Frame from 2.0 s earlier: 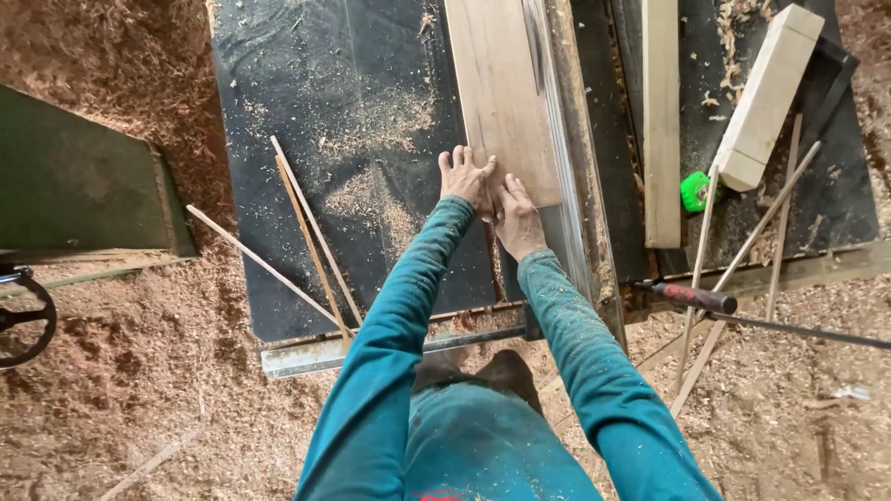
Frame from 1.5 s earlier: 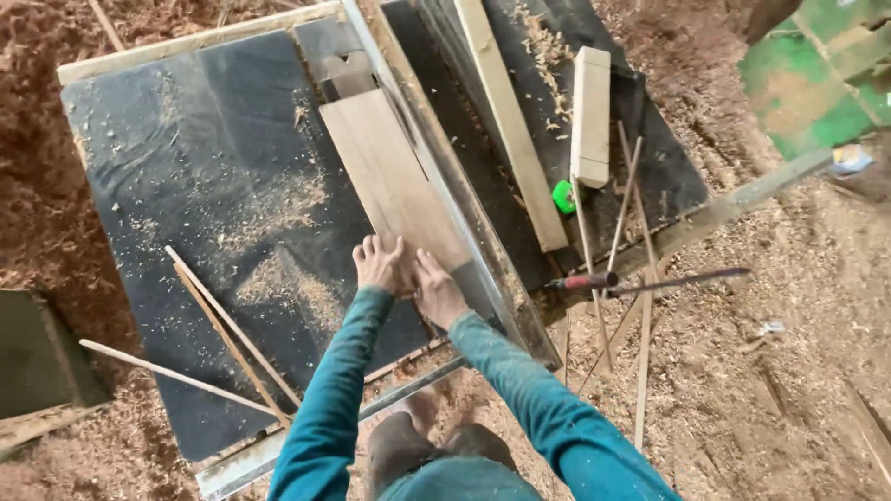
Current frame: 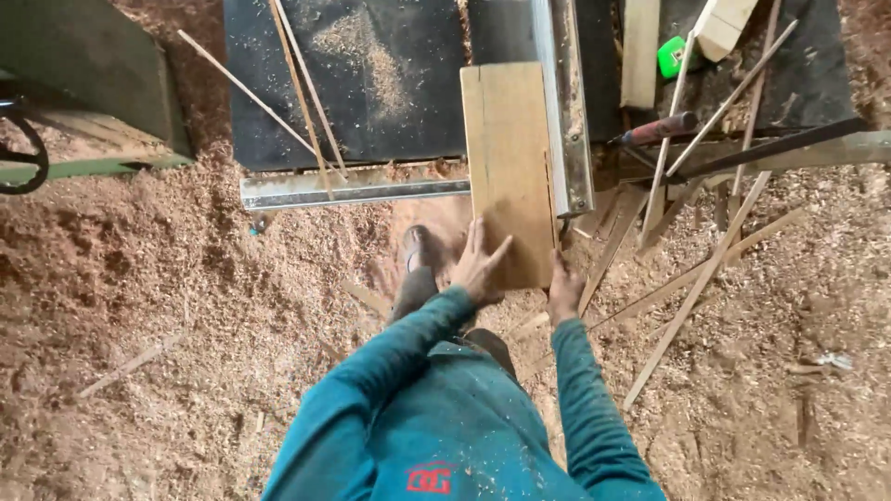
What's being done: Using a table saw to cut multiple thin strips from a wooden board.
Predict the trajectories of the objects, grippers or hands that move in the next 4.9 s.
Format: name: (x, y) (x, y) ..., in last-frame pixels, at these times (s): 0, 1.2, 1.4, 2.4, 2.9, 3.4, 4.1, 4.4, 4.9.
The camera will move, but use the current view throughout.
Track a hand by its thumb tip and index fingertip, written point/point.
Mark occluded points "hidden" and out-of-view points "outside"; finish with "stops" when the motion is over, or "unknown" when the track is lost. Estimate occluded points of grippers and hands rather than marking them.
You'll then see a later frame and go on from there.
wide wooden board: (508, 175) (497, 37) (497, 31) outside (500, 71) (449, 122) (376, 101) stops
thin wooden strip: hidden hidden hidden hidden hidden (536, 66) (541, 96) (540, 127) (536, 98)
left hand: (503, 299)/(510, 236) (491, 161)/(502, 104) (490, 148)/(502, 94) (482, 100)/(496, 42) (501, 198)/(505, 142) (428, 193)/(433, 198) (546, 211)/(538, 178) (550, 216)/(542, 202) (546, 155)/(545, 123)
right hand: (552, 252)/(552, 259) (512, 166)/(537, 129) (513, 154)/(539, 118) (518, 104)/(539, 70) (509, 195)/(526, 169) (533, 300)/(537, 289) (547, 327)/(555, 317) (565, 254)/(551, 255) (533, 221)/(531, 222)

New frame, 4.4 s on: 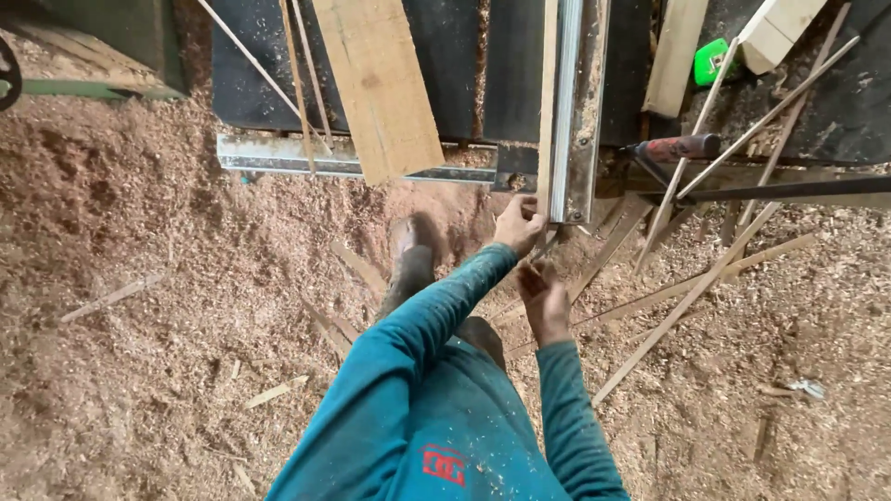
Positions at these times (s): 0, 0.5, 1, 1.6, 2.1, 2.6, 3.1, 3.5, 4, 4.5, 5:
thin wooden strip: (547, 118) (547, 86) (548, 37) (551, 25) (552, 1) outside outside (541, 82) (543, 114) (545, 207) (548, 121)
left hand: (543, 216)/(538, 199) (549, 150)/(553, 113) (548, 106)/(557, 74) (548, 111)/(559, 78) (556, 97)/(562, 58) (467, 188)/(495, 174) (439, 219)/(458, 211) (533, 199)/(539, 142) (543, 205)/(553, 193) (550, 97)/(547, 94) (550, 180)/(554, 143)
right hand: (548, 262)/(535, 259) (523, 221)/(521, 221) (534, 170)/(532, 153) (538, 162)/(538, 136) (530, 134)/(535, 104) (533, 101)/(537, 68) (532, 107)/(536, 67) (528, 231)/(527, 199) (560, 233)/(548, 230) (551, 321)/(534, 323) (546, 223)/(536, 229)

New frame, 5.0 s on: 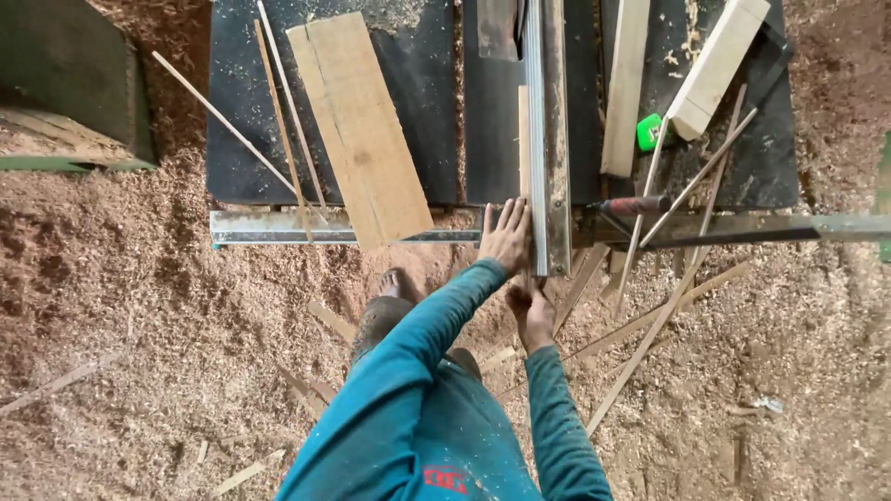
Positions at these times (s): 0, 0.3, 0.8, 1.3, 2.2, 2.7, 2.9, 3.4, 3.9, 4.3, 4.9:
thin wooden strip: (525, 188) (524, 148) (524, 118) (523, 114) (515, 70) (514, 59) (514, 42) (509, 23) (514, 144) (524, 234) (299, 145)
thin wooden strip: hidden hidden hidden hidden hidden hidden hidden hidden (535, 148) (530, 239) (689, 140)
left hand: (530, 238)/(530, 206) (530, 197)/(528, 165) (529, 170)/(531, 137) (521, 179)/(533, 153) (509, 161)/(530, 146) (521, 154)/(528, 132) (520, 142)/(528, 124) (518, 110)/(530, 105) (522, 253)/(534, 220) (525, 259)/(519, 243) (342, 203)/(299, 177)
right hand: (530, 277)/(521, 282) (502, 265)/(509, 253) (517, 234)/(515, 214) (512, 237)/(519, 203) (498, 203)/(506, 163) (498, 185)/(508, 144) (492, 175)/(509, 133) (486, 149)/(505, 110) (510, 272)/(508, 241) (532, 292)/(535, 284) (701, 204)/(754, 190)

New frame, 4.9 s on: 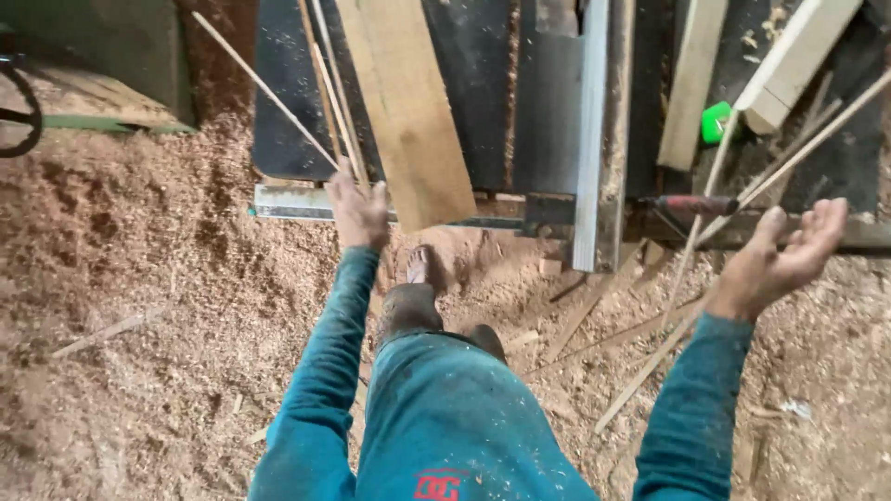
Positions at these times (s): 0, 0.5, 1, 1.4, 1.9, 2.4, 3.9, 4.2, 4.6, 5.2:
wide wooden board: (404, 104) (404, 105) (535, 192) (540, 141) (543, 112) (543, 100) (551, 15) (547, 79) (540, 190) (548, 272)
thin wooden strip: (343, 122) (327, 131) (306, 133) stops
left hand: (384, 185)/(344, 157) (383, 206)/(364, 171) (513, 231)/(488, 172) (508, 267)/(527, 199) (503, 222)/(525, 160) (507, 195)/(528, 130) (518, 115)/(537, 50) (513, 200)/(529, 140) (486, 308)/(522, 254) (543, 186)/(515, 180)
right hand: (775, 209)/(843, 199) (458, 196)/(460, 200) (551, 294)/(542, 288) (550, 250)/(550, 250) (519, 215)/(522, 191) (525, 188)/(528, 161) (531, 106)/(534, 78) (523, 195)/(527, 170) (560, 296)/(557, 295) (580, 369)/(567, 367)

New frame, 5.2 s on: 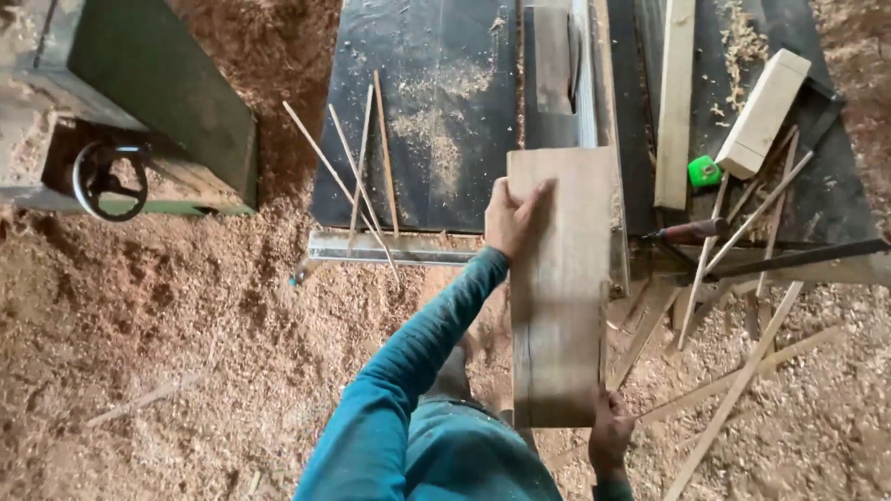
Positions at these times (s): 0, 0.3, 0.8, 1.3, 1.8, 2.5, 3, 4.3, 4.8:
wide wooden board: (560, 285) (549, 253) (544, 180) (547, 162) (548, 146) (550, 116) (557, 108) (496, 200) (458, 168)
left hand: (545, 186)/(523, 192) (530, 374)/(550, 308) (521, 278)/(542, 241) (531, 260)/(545, 217) (532, 234)/(546, 196) (532, 197)/(543, 162) (536, 180)/(548, 148) (468, 264)/(467, 261) (507, 262)/(502, 225)
right hand: (600, 385)/(587, 387) (586, 323)/(586, 327) (552, 275)/(571, 250) (555, 251)/(576, 220) (556, 229)/(577, 196) (557, 200)/(576, 169) (561, 179)/(577, 151) (573, 304)/(573, 306) (578, 275)/(571, 284)

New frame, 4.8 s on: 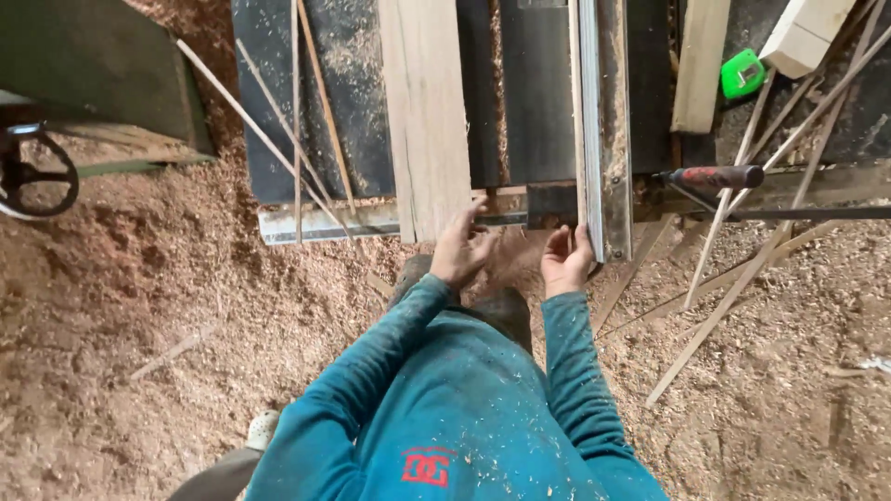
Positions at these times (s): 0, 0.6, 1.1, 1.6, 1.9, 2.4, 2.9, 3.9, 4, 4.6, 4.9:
narrow wooden slat: (578, 118) (571, 133) (569, 84) (566, 62) (569, 42) (570, 9) (576, 66) (576, 259) (566, 231) (574, 124) (571, 93)
left hand: (495, 235)/(485, 194) (584, 197)/(573, 154) (580, 149)/(568, 107) (577, 121)/(567, 84) (557, 183)/(566, 157) (475, 265)/(488, 252) (480, 274)/(498, 260) (601, 240)/(610, 245) (585, 208)/(585, 190) (588, 205)/(578, 160) (583, 178)/(575, 132)
right hand: (582, 224)/(574, 231) (580, 257)/(574, 263) (560, 228)/(560, 198) (571, 196)/(565, 163) (578, 177)/(570, 139) (576, 133)/(572, 93) (573, 205)/(573, 154) (600, 377)/(586, 361) (589, 368)/(579, 362) (579, 248)/(571, 250) (562, 244)/(565, 229)

